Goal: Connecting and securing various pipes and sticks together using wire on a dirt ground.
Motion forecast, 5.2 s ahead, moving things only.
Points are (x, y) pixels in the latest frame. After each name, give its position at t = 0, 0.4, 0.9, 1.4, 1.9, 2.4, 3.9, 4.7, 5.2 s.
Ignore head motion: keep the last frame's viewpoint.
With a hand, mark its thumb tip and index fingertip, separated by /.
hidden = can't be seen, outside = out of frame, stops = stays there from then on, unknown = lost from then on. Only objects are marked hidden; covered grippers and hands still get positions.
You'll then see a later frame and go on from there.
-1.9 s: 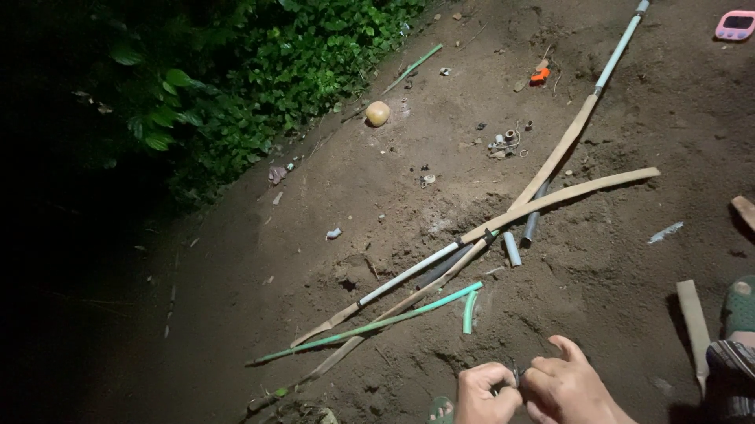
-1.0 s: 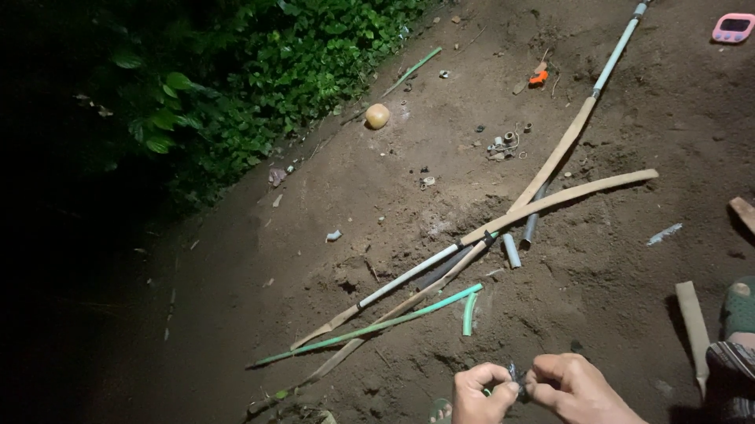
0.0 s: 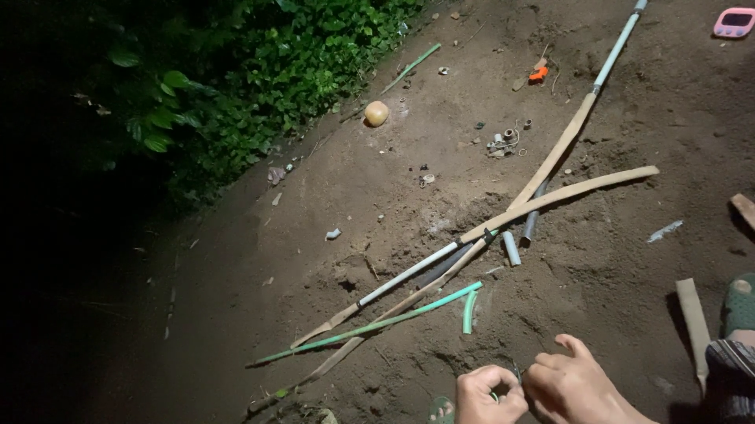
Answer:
left hand: (513, 393)/(514, 393) (513, 396)/(513, 396) (504, 381)/(508, 381) (506, 381)/(509, 382) (510, 387)/(512, 387) (505, 385)/(511, 385) (508, 387)/(512, 391) (510, 401)/(509, 405) (501, 388)/(509, 377)
right hand: (539, 399)/(537, 395) (531, 399)/(532, 394) (533, 378)/(536, 384) (531, 378)/(528, 379) (537, 387)/(539, 385) (537, 387)/(529, 373) (538, 383)/(542, 386) (532, 394)/(529, 394) (540, 400)/(536, 400)

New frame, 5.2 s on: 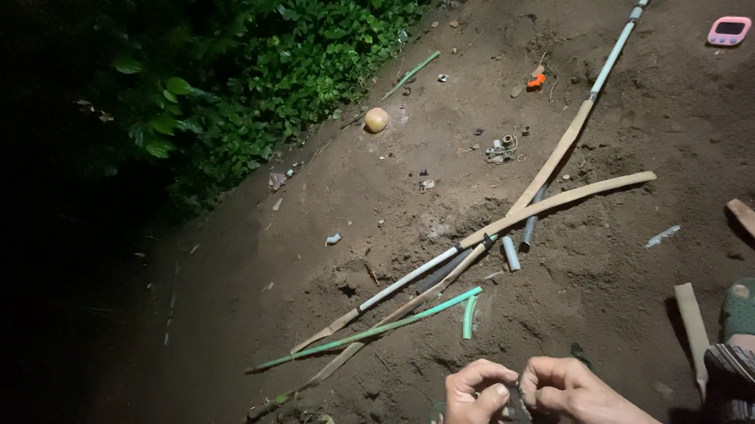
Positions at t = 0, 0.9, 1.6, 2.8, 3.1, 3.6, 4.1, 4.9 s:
black rubber strip: (518, 386) (515, 387) (517, 386) (484, 341) (456, 365) (482, 370) (487, 371) (516, 368)
short green hose piece: hidden (484, 414) (479, 413) (428, 381) (435, 390) (471, 407) (445, 377) (416, 395)
left hand: (501, 392)/(509, 380) (487, 388)/(499, 392) (480, 386)/(491, 391) (399, 338)/(400, 329) (408, 346)/(409, 337) (438, 346)/(441, 339) (411, 327)/(409, 319) (409, 320)/(410, 319)
right hand: (540, 404)/(537, 404) (539, 399)/(529, 384) (535, 392)/(541, 380) (560, 362)/(555, 365) (553, 359)/(552, 376) (529, 400)/(500, 358) (523, 388)/(519, 403) (538, 387)/(534, 391)

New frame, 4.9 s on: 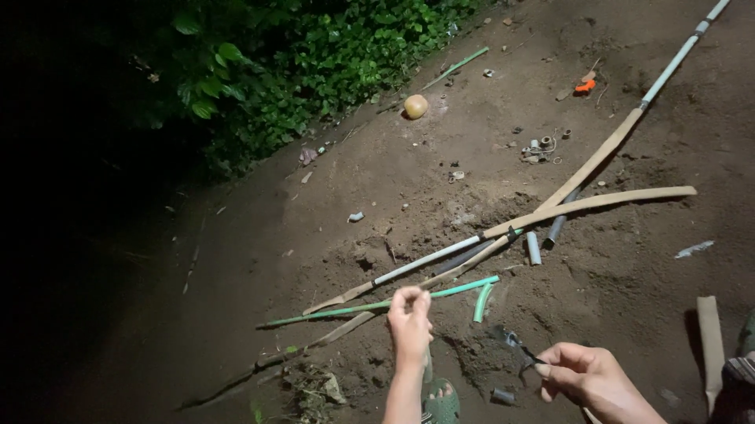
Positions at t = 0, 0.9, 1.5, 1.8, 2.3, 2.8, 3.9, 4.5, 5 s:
black rubber strip: (525, 351) (509, 345) (523, 362) (526, 361) (527, 355) (534, 360) (532, 353) (547, 356) (588, 345)
short green hose piece: (426, 363) (496, 381) (500, 396) (506, 403) hidden hidden (514, 402) (533, 390) (560, 372)
left hand: (426, 294)/(427, 293) (484, 322)/(490, 327) (522, 350)/(526, 355) (520, 353)/(530, 351) (530, 370)/(530, 376) (528, 373)/(530, 380) (532, 358)/(531, 361) (538, 346)/(531, 352) (563, 335)/(556, 341)
right hand: (544, 371)/(540, 374) (536, 371)/(537, 381) (541, 379)/(536, 375) (544, 374)/(541, 380) (545, 369)/(544, 378) (552, 381)/(551, 377) (550, 382)/(551, 385) (574, 367)/(563, 366) (611, 355)/(614, 338)

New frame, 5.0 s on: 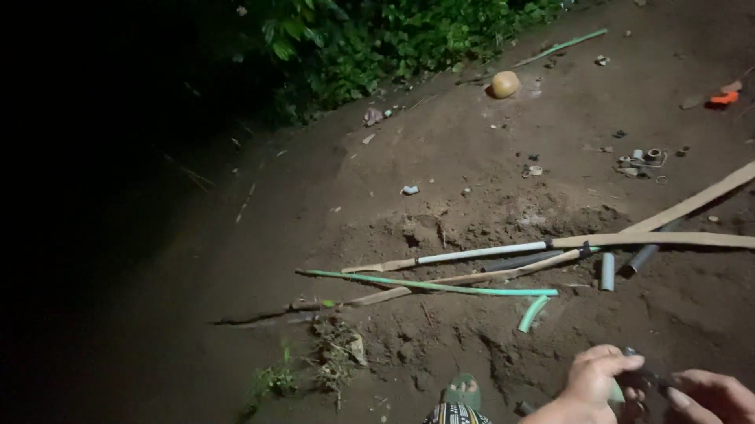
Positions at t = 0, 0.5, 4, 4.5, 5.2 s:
short green hose piece: (616, 396) (616, 405) hidden hidden (709, 354)
tan flat hose joined to white pipe: (584, 241) (584, 241) (535, 316) (489, 291) (464, 320)
left hand: (629, 360)/(620, 364) (610, 332)/(624, 361) (537, 329)/(544, 317) (482, 295)/(485, 287) (530, 353)/(529, 333)
right hand: (675, 395)/(683, 378) (721, 406)/(703, 386) unknown

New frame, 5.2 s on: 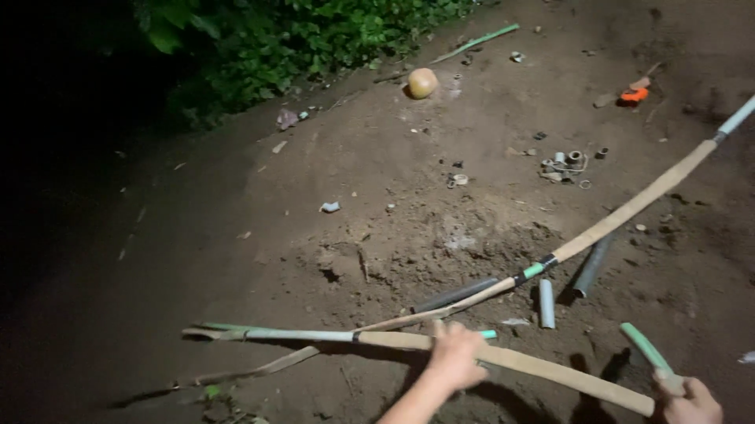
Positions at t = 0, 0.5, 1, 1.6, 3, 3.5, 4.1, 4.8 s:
short green hose piece: (650, 352) (695, 359) (677, 417) (691, 367) (648, 377) stops
tan flat hose joined to white pipe: (407, 342) (388, 359) (384, 364) (374, 385) (354, 374) stops
short light grey PVC pipe: (546, 304) (546, 304) (546, 304) (546, 304) (547, 307) (537, 307) (537, 323) (559, 400)
left hand: (479, 373)/(476, 349) (561, 388)/(543, 380) (537, 375)/(546, 363) outside (522, 405)/(506, 390) (537, 411)/(524, 392) (539, 406)/(526, 398) (516, 405)/(508, 398)
right hand: (659, 381)/(667, 382) (694, 390)/(702, 377) outside (687, 398)/(701, 380) (543, 329)/(557, 328) (546, 325)/(553, 324) (549, 342)/(555, 342) outside/(550, 394)

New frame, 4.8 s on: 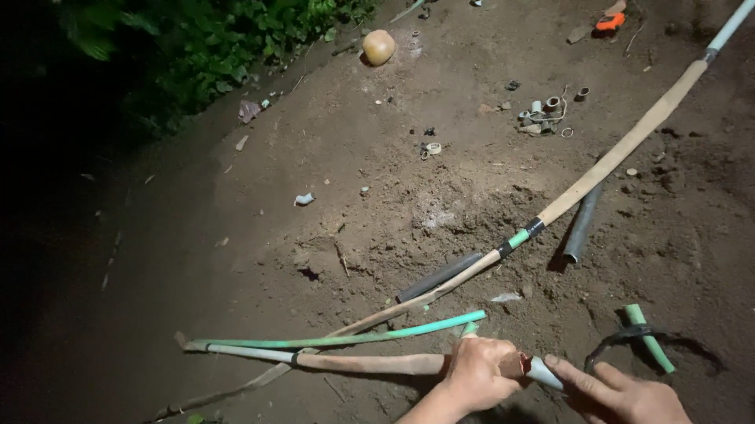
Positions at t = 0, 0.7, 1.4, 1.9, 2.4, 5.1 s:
tan flat hose joined to white pipe: (348, 364) (349, 365) (348, 365) (350, 370) (348, 365) (336, 397)
short light grey PVC pipe: (550, 376) (548, 397) (554, 405) (558, 406) (559, 402) (571, 360)
left hand: (515, 380)/(507, 373) (520, 388)/(515, 384) (521, 398)/(521, 390) (531, 402)/(527, 375) (522, 399)/(510, 384) outside
right hand: (586, 403)/(553, 362) (586, 413)/(553, 383) outside/(567, 389) (580, 410)/(553, 378) (564, 419)/(546, 371) (698, 404)/(686, 396)

